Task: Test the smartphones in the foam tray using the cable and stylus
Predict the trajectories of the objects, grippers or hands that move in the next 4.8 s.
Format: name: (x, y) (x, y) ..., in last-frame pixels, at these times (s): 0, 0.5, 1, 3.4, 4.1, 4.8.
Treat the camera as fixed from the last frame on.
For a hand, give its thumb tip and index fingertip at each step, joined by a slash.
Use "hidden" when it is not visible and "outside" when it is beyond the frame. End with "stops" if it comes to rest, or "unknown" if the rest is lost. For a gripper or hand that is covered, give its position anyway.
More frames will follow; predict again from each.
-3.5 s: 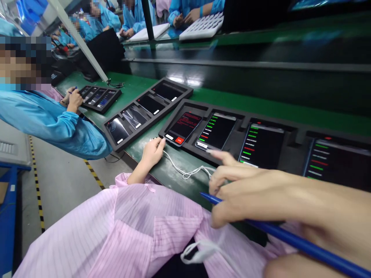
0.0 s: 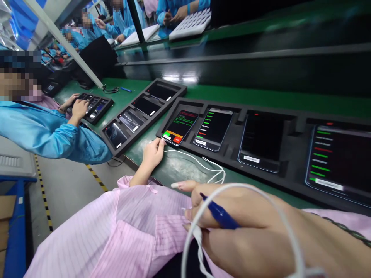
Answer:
blue stylus pen: hidden hidden (321, 217) hidden (203, 145) (202, 144)
white cable: (214, 170) (216, 172) (218, 167) (219, 174) (218, 177) (215, 176)

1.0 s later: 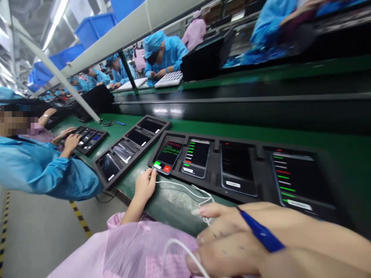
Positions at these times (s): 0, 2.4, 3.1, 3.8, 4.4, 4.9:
blue stylus pen: (261, 232) hidden (188, 173) (188, 172) (185, 178) (184, 174)
white cable: (202, 195) (209, 203) (208, 206) (204, 205) (204, 211) (205, 209)
right hand: outside (326, 124)/(276, 159) (165, 151)/(166, 160) (169, 148)/(170, 157) (163, 159)/(165, 164) (165, 154)/(168, 160)

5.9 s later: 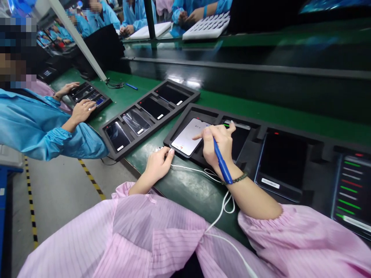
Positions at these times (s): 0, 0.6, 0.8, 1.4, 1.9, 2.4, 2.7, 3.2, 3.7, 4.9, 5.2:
blue stylus pen: (222, 161) (223, 158) (220, 158) (217, 160) (217, 159) (218, 159) (218, 157) (220, 155) (218, 155) (215, 150) (202, 156)
white cable: (226, 198) (223, 202) (222, 203) (219, 205) (219, 205) (218, 205) (219, 204) (228, 200) (225, 200) stops
right hand: (206, 129)/(195, 139) (191, 150)/(195, 156) (191, 150)/(195, 157) (189, 151)/(197, 158) (190, 151)/(197, 158) (189, 151)/(197, 158) (190, 151)/(199, 157) (199, 131)/(193, 136) (199, 133)/(194, 138) (201, 141)/(192, 137) (186, 142)/(182, 141)

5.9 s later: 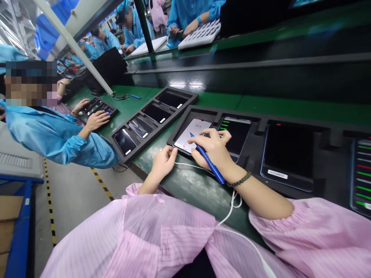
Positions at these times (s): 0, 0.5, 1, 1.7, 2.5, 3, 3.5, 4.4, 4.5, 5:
blue stylus pen: (208, 160) (213, 161) (209, 166) (191, 151) (199, 155) hidden outside outside outside hidden
white cable: (234, 198) (233, 197) (232, 199) (220, 197) (227, 195) (250, 229) (203, 207) (202, 195) (202, 195) (202, 198)
black foam tray of smartphones: (257, 144) (257, 144) (257, 144) (257, 144) (255, 143) outside outside outside outside outside
left hand: (176, 149)/(175, 154) (176, 149)/(175, 154) (176, 148)/(174, 153) (177, 151)/(169, 160) (171, 134)/(168, 146) (190, 159)/(176, 165) (188, 144)/(170, 149) (201, 138)/(184, 147) (201, 138)/(184, 147) (207, 143)/(187, 151)
right hand: (190, 147)/(186, 144) (193, 147)/(191, 147) (192, 153)/(188, 150) (185, 145)/(184, 136) (191, 146)/(191, 139) unknown

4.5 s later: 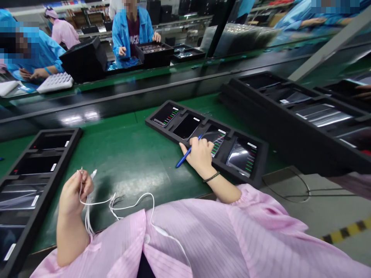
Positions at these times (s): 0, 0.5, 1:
blue stylus pen: (188, 153) (225, 153) (224, 159)
white cable: (119, 205) (119, 208) (127, 212)
black foam tray of smartphones: (202, 134) (193, 139) (193, 136)
left hand: (86, 166)/(84, 181) (94, 167)/(89, 182) (147, 159)/(138, 166)
right hand: (181, 143)/(188, 145) (208, 142)/(221, 146) (210, 152)/(224, 158)

